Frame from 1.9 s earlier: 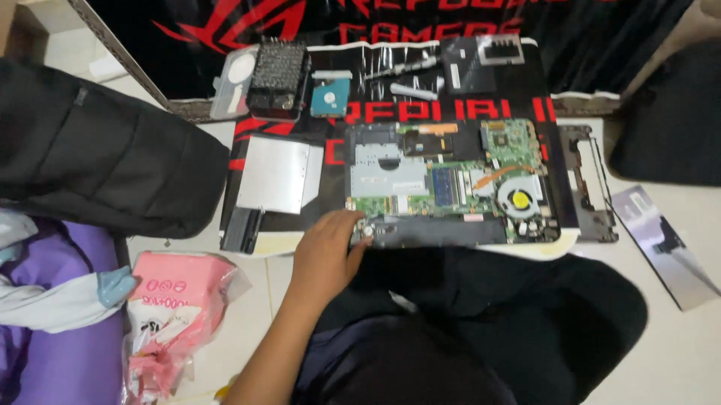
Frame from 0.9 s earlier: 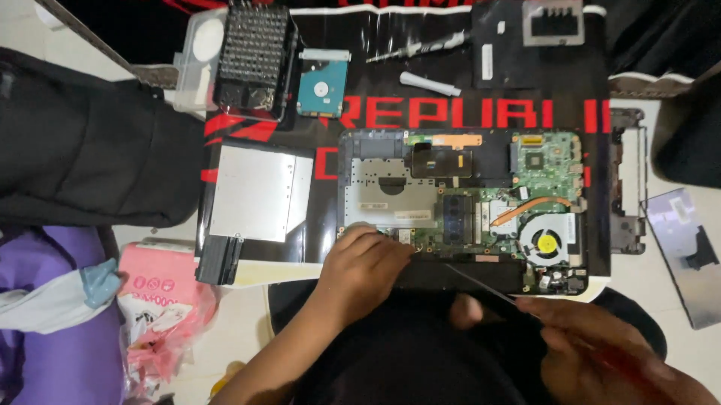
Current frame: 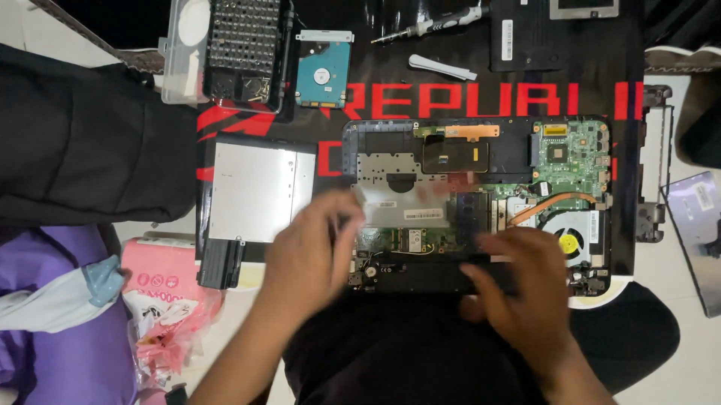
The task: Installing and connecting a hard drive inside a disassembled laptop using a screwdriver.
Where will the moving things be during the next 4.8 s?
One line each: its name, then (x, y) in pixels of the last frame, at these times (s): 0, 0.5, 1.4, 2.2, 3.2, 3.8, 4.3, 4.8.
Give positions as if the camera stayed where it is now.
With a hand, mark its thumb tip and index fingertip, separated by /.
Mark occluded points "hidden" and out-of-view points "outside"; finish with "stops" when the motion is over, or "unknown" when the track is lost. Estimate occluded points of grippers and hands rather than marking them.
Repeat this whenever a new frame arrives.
long red-handled screwdriver: (422, 187) (431, 142) (419, 147) stops
thin white antenna wire: (415, 253) (419, 252) (420, 260) (416, 251) (417, 249) (420, 240) stops
left hand: (355, 224)/(357, 216) (391, 149)/(409, 115) (409, 258)/(414, 245) (402, 257)/(415, 234) (398, 246)/(404, 218) stops
right hand: (466, 269)/(482, 239) (435, 253)/(431, 248) (428, 265)/(431, 256) (426, 248)/(436, 234) (424, 255)/(430, 239) (431, 243)/(431, 235) (429, 253)/(430, 242) (435, 254)/(432, 246)

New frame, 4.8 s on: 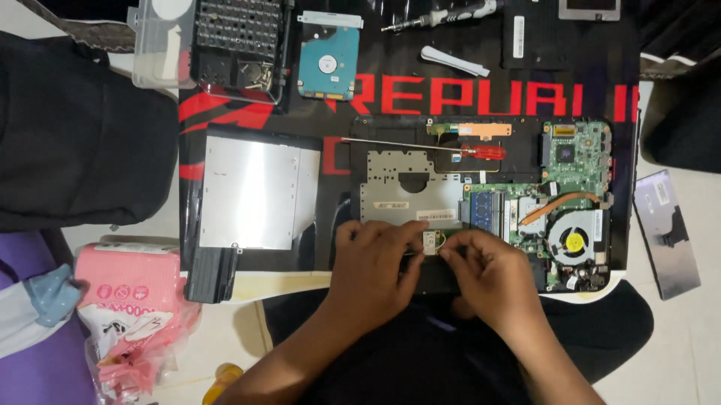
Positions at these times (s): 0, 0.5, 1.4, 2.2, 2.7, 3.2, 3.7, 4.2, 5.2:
right hand: (448, 258)/(445, 251) (447, 255)/(444, 256) (448, 251)/(449, 257) (455, 249)/(450, 252) (453, 246)/(450, 255) (456, 244)/(452, 253) (450, 246)/(444, 245) (449, 252)/(447, 246) (451, 244)/(451, 246)

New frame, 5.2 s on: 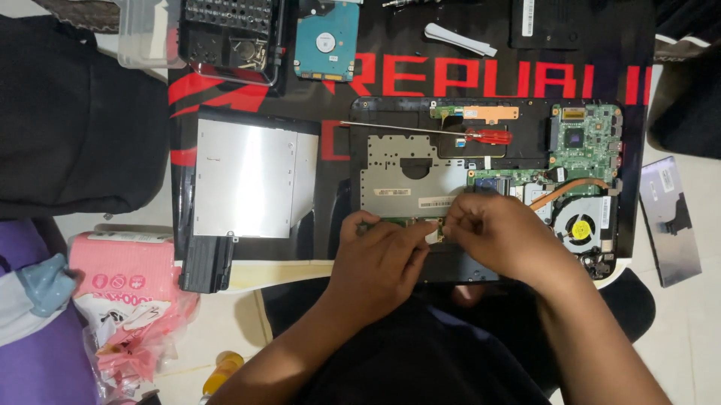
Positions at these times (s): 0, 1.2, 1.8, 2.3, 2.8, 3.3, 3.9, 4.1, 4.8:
left hand: (421, 247)/(433, 223) (424, 244)/(429, 213) (434, 247)/(449, 218) (420, 240)/(444, 209) (428, 244)/(442, 219) (429, 243)/(439, 219) (429, 238)/(438, 219) stops
right hand: (454, 233)/(453, 235) (442, 220)/(449, 236) (453, 226)/(450, 233) (460, 233)/(450, 231) (451, 278)/(459, 238) (454, 238)/(454, 233) (442, 230)/(449, 234) (443, 230)/(451, 230) (435, 230)/(443, 229)

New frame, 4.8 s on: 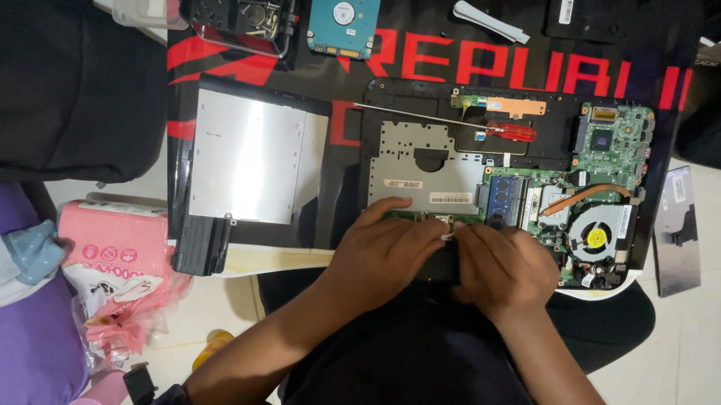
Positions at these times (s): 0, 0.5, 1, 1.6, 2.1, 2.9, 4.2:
thin white antenna wire: (448, 236) (448, 236) (449, 236) (449, 234) (451, 235) (456, 239) (461, 248)
left hand: (442, 236)/(450, 220) (442, 237)/(450, 221) (440, 234)/(447, 218) (445, 236)/(452, 219) (443, 239)/(451, 223) (440, 252)/(450, 245) (442, 248)/(443, 242)
right hand: (449, 231)/(457, 231) (462, 236)/(458, 230) (470, 244)/(460, 233) (473, 247)/(461, 231) (468, 257)/(461, 231) (470, 272)/(462, 238) (471, 239)/(468, 237)

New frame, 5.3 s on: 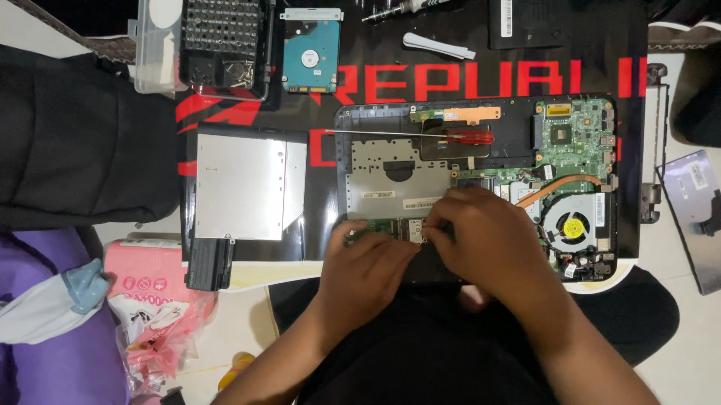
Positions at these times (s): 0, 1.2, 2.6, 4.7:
left hand: (409, 249)/(415, 244) (413, 246)/(420, 242) (403, 219)/(401, 200) (379, 235)/(372, 228)

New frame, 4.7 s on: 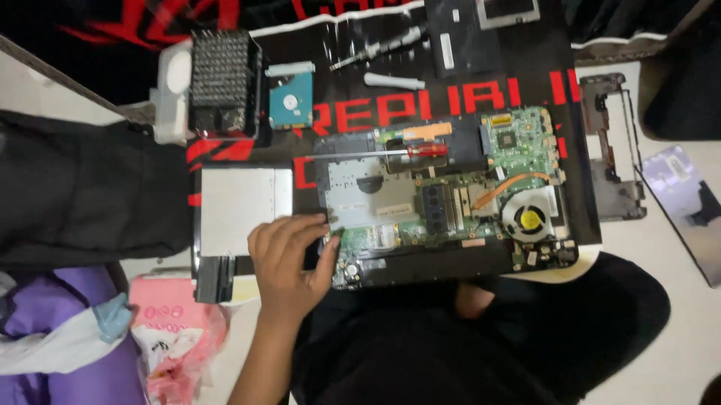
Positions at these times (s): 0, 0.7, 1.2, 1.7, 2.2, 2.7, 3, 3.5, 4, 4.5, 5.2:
long red-handled screwdriver: (385, 153) (385, 153) (385, 153) (378, 157) (406, 157) (530, 183) (539, 186) (533, 223) (555, 271) (542, 277) (516, 214)

